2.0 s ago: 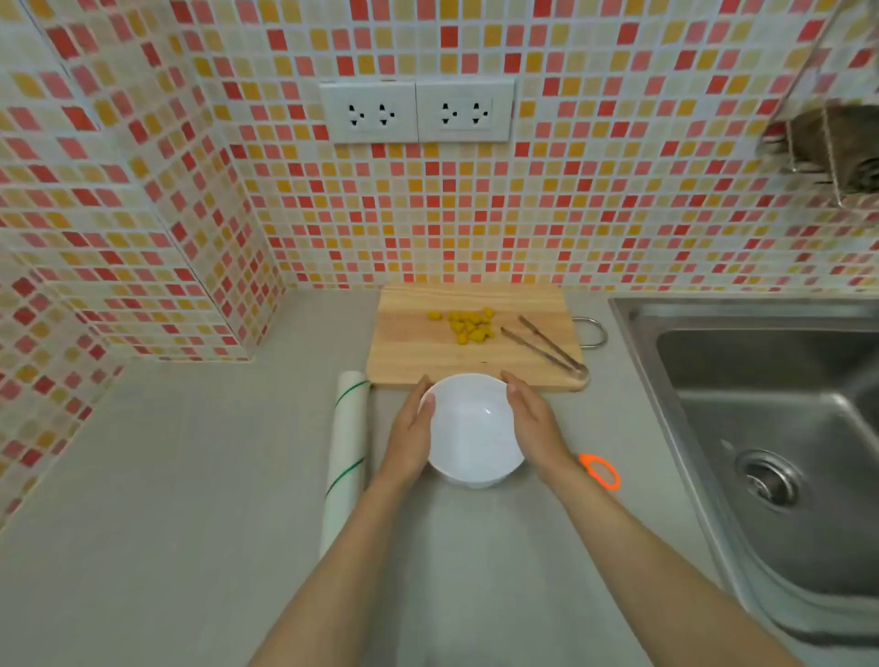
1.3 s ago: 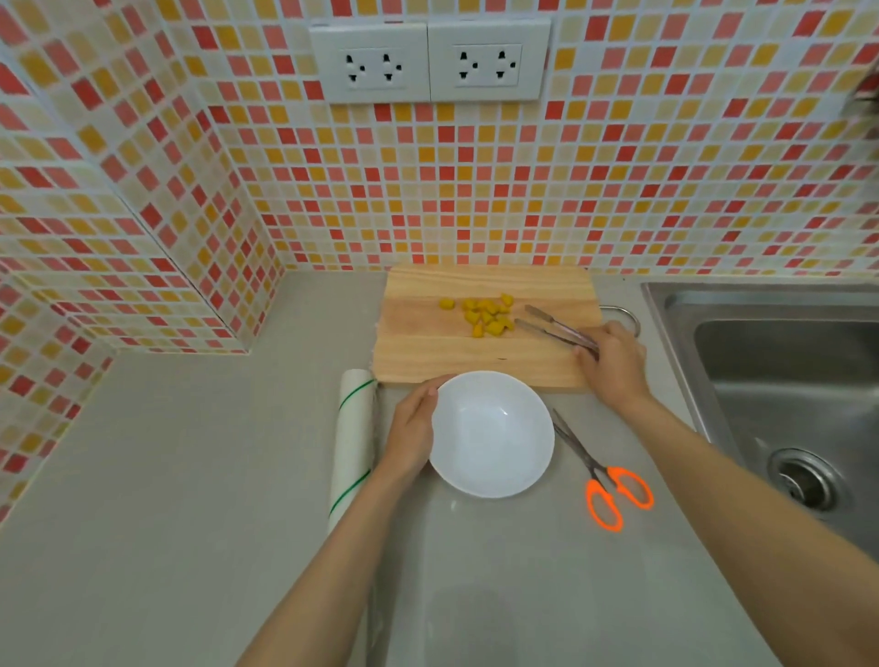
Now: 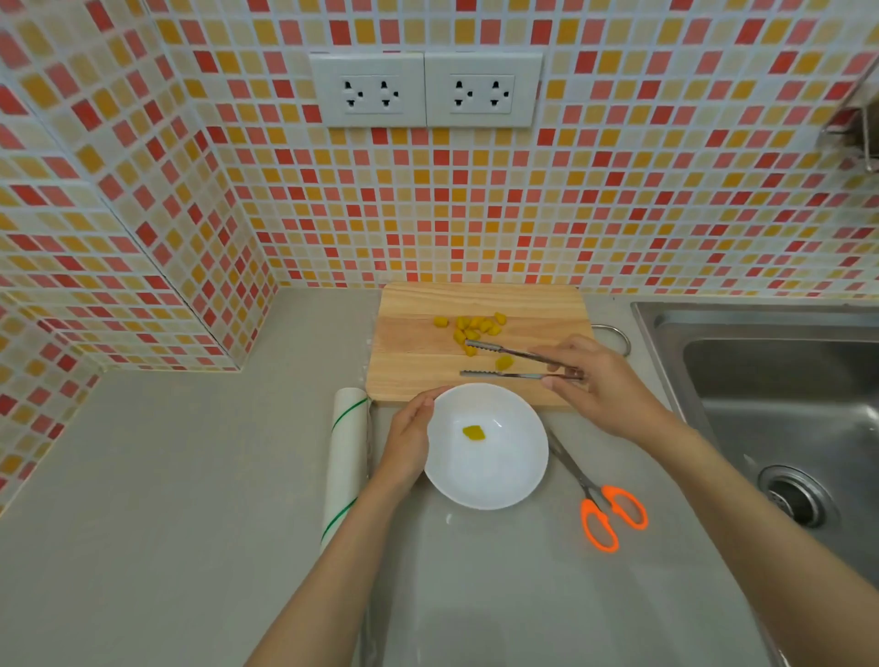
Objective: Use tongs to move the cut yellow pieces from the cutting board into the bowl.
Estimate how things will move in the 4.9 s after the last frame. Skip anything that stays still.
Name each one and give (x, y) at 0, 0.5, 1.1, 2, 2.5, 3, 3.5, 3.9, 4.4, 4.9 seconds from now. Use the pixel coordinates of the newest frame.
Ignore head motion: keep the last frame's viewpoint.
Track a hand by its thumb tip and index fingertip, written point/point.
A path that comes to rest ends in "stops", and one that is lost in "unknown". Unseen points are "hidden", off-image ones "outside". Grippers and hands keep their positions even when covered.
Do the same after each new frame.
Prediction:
metal tongs: (525, 364) (493, 348) (526, 400) (520, 341) (533, 425) (549, 375) (548, 391) (539, 367) (493, 332) (530, 381)
yellow food piece: hidden hidden (467, 391) (454, 476) stops
yellow food piece: hidden hidden (482, 398) (498, 474) stops
yellow food piece: hidden hidden hidden hidden (493, 431) (512, 454) stops
yellow food piece: hidden hidden hidden hidden (481, 431) (466, 491) stops
yellow food piece: (504, 362) (504, 362) (504, 362) (504, 362) (504, 362) (504, 362) (502, 372) (501, 493) stops
right hand: (543, 376)/(529, 346) (513, 362)/(505, 353) (543, 417)/(528, 391) (536, 347)/(530, 339) (554, 440)/(532, 409) (564, 390)/(563, 365) (566, 407)/(558, 386) (554, 388)/(547, 360) (508, 342)/(508, 339) (546, 399)/(540, 378)

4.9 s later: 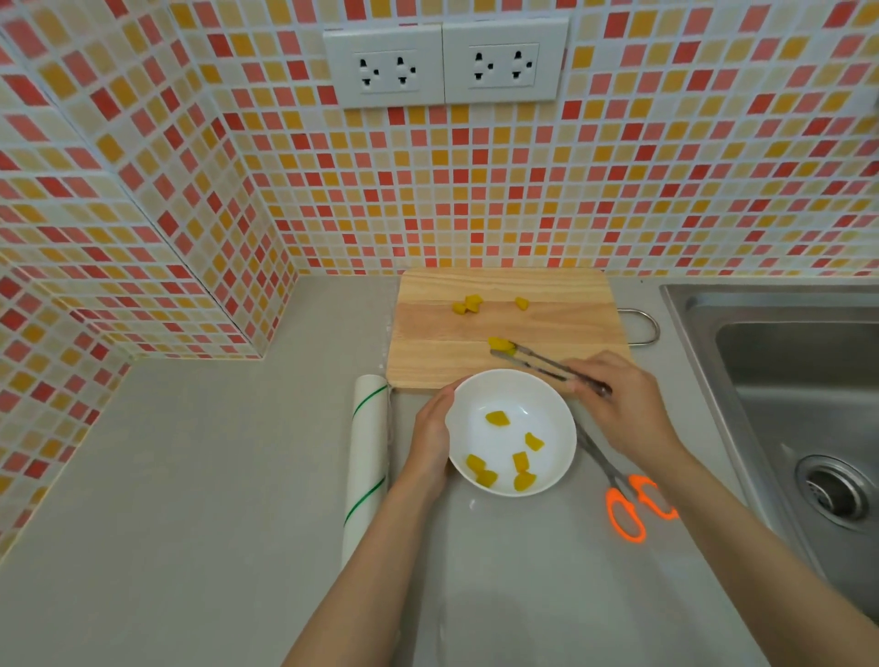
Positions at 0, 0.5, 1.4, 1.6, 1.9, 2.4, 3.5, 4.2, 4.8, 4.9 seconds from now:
metal tongs: (552, 367) (572, 357) (513, 322) (530, 370) (560, 410) (547, 310) (557, 365) (531, 337) (580, 373) (589, 350)
yellow food piece: hidden hidden (487, 322) (487, 322) (487, 322) (487, 322) (487, 322) (490, 321) (494, 439) (494, 439)
yellow food piece: hidden hidden (475, 310) (477, 352) (476, 415) stops
right hand: (569, 385)/(563, 364) (593, 381)/(586, 348) (531, 334)/(525, 319) (550, 389)/(542, 366) (582, 436)/(563, 400) (561, 326)/(559, 325) (581, 385)/(571, 359) (544, 347)/(539, 335) (600, 394)/(593, 366) (605, 370)/(605, 346)

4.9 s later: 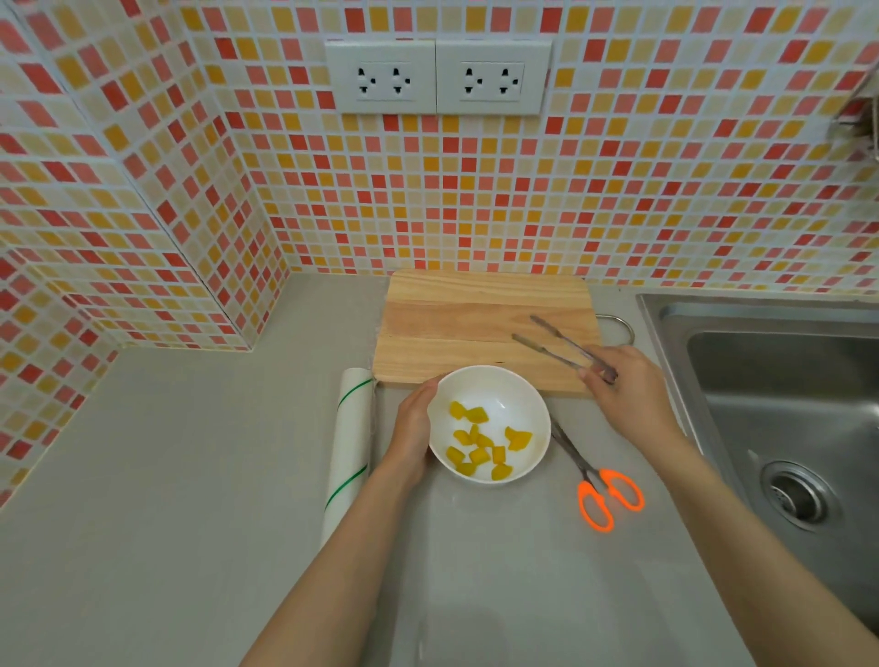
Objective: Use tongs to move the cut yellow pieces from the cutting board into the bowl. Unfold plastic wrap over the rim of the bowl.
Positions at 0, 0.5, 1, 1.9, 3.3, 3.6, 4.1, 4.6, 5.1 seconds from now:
plastic wrap roll: (349, 466) (349, 466) (349, 466) (348, 453) (480, 484) (453, 446) (414, 443) (457, 460) (451, 449)
clear plastic wrap sheet: hidden hidden hidden (379, 417) (528, 454) (500, 431) (475, 463) (503, 462) (508, 452)
left hand: (444, 386)/(458, 380) (444, 381)/(461, 377) (310, 415)/(331, 397) (348, 429)/(318, 376) (480, 399)/(520, 409) (441, 362)/(503, 384) (425, 359)/(475, 383) (473, 372)/(456, 310) (470, 388)/(462, 327)
right hand: (581, 369)/(582, 346) (574, 366)/(584, 351) (370, 481)/(379, 428) (390, 411)/(387, 425) (546, 356)/(538, 376) (502, 451)/(467, 465) (500, 538)/(487, 519) (541, 354)/(527, 379) (557, 355)/(537, 359)

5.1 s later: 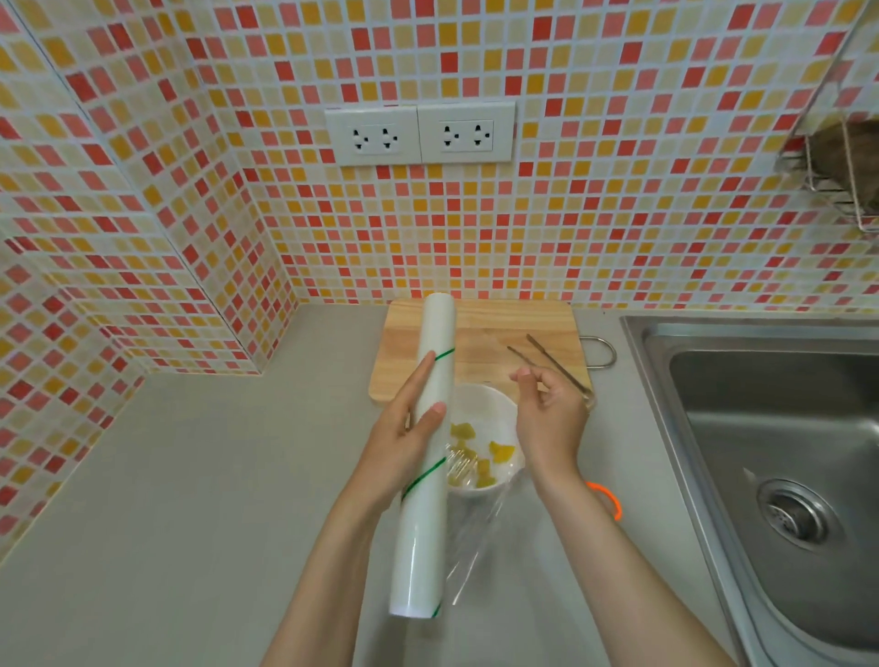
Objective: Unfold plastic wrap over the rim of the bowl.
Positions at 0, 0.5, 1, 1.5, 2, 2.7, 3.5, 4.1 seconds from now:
plastic wrap roll: (427, 455) (417, 454) (397, 453) (376, 457) (388, 469) stops
clear plastic wrap sheet: (483, 461) (485, 458) (482, 454) (474, 453) (471, 471) stops
left hand: (445, 400)/(438, 346) (423, 380)/(434, 342) (418, 383)/(406, 338) (386, 386)/(398, 357) (400, 413)/(406, 387) (411, 411)/(414, 390) stops
right hand: (527, 371)/(509, 374) (535, 368)/(518, 369) (539, 371)/(527, 370) (543, 380)/(533, 381) (529, 413)/(533, 388) (513, 420)/(516, 407) (520, 429)/(507, 418) (548, 396)/(517, 382)

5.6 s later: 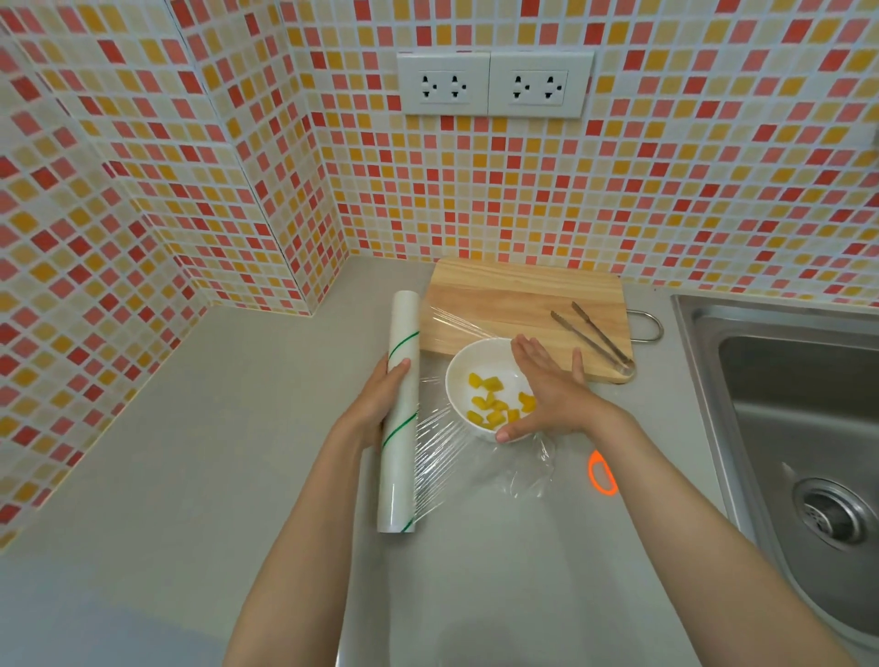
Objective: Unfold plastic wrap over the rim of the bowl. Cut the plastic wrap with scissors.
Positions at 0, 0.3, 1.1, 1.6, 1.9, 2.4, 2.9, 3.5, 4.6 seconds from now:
orange-handled scissors: (600, 465) (600, 465) (604, 527) (460, 532) (448, 512) (445, 512) (443, 507) (441, 506) (436, 524)
left hand: (408, 361)/(409, 354) (403, 375)/(409, 353) (401, 374)/(412, 369) (400, 374)/(413, 367) (399, 374)/(412, 368) (399, 373)/(415, 369) (397, 375)/(412, 374) stops
right hand: (494, 439)/(515, 337) (503, 409)/(533, 331) (598, 543)/(579, 509) (416, 547)/(444, 542) (404, 517)/(441, 523) (404, 514)/(440, 527) (400, 508)/(438, 530) (397, 507)/(442, 529) (393, 531)/(427, 548)

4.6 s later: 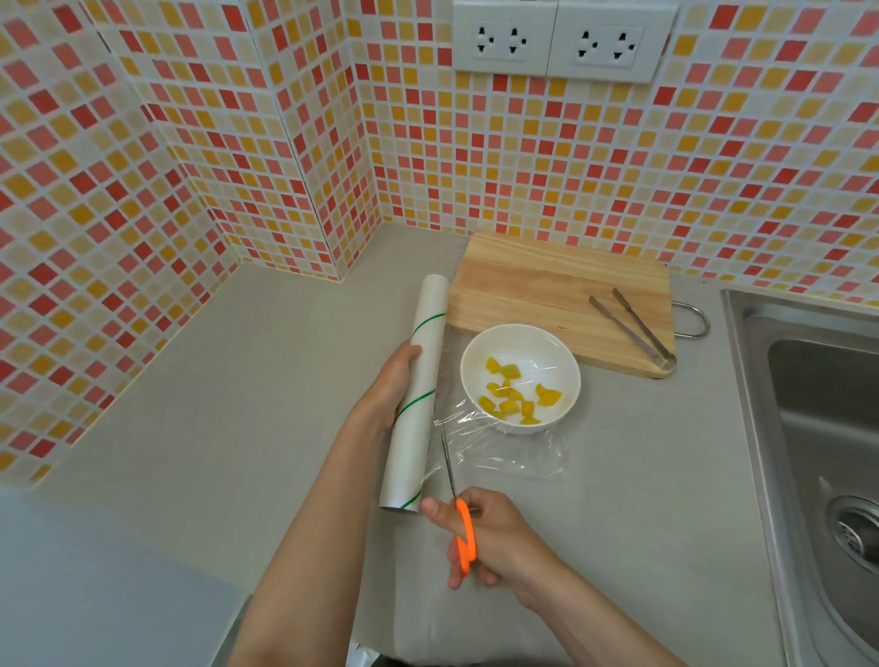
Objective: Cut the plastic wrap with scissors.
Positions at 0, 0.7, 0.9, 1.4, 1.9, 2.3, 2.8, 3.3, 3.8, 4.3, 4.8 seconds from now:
plastic wrap roll: (419, 393) (417, 395) (419, 395) (416, 397) (429, 398) (439, 392) (434, 389) (433, 388) (431, 394) (429, 402) (388, 419)
orange-handled scissors: (459, 505) (447, 455) (450, 445) (447, 423) (452, 409) (468, 407) (473, 385) (474, 350) (478, 322) (488, 295) (619, 330)
left hand: (418, 349)/(434, 352) (417, 352)/(434, 359) (417, 352)/(434, 356) (416, 356)/(433, 367) (428, 354)/(451, 373) (440, 348)/(458, 359) (434, 346)/(458, 368) (433, 345)/(460, 364) (434, 349)/(462, 353) (433, 353)/(455, 362) (398, 377)/(377, 341)
right hand: (413, 506)/(445, 525) (408, 440)/(439, 469) (409, 426)/(441, 458) (411, 398)/(438, 438) (416, 383)/(440, 423) (435, 377)/(456, 419) (442, 355)/(457, 396) (450, 312)/(460, 359) (455, 278)/(461, 327) (464, 249)/(478, 295) (603, 331)/(608, 333)

